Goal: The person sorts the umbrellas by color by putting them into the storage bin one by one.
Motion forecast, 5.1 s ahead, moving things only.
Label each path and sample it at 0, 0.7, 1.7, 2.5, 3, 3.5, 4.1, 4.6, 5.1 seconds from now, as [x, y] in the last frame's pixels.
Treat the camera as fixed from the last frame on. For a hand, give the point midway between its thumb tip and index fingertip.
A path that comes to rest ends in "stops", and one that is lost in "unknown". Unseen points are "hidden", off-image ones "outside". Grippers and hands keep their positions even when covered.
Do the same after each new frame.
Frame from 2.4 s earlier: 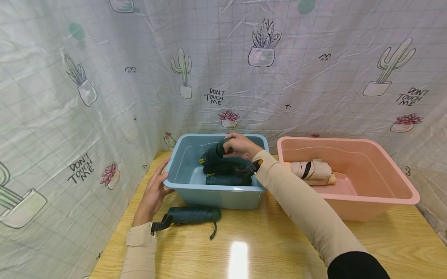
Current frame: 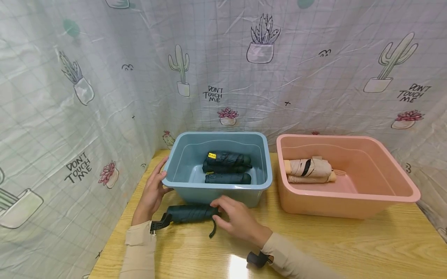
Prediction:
dark green folded umbrella with strap: [193, 213] [194, 214] [197, 217] [198, 218] [204, 218] [208, 216] [210, 207] [215, 191] [220, 167]
right hand: [210, 212] [210, 217] [211, 220] [209, 220] [214, 216] [220, 211] [227, 201] [233, 187] [237, 164]

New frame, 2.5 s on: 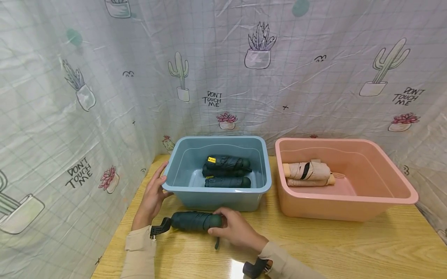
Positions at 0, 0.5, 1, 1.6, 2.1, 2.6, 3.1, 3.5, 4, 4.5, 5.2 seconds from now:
dark green folded umbrella with strap: [198, 222] [204, 222] [208, 219] [209, 210] [215, 194] [219, 170] [215, 154] [215, 155] [214, 162] [215, 165] hidden
right hand: [209, 224] [214, 219] [219, 214] [226, 204] [232, 190] [236, 167] [226, 148] [222, 148] [221, 156] [221, 159] unknown

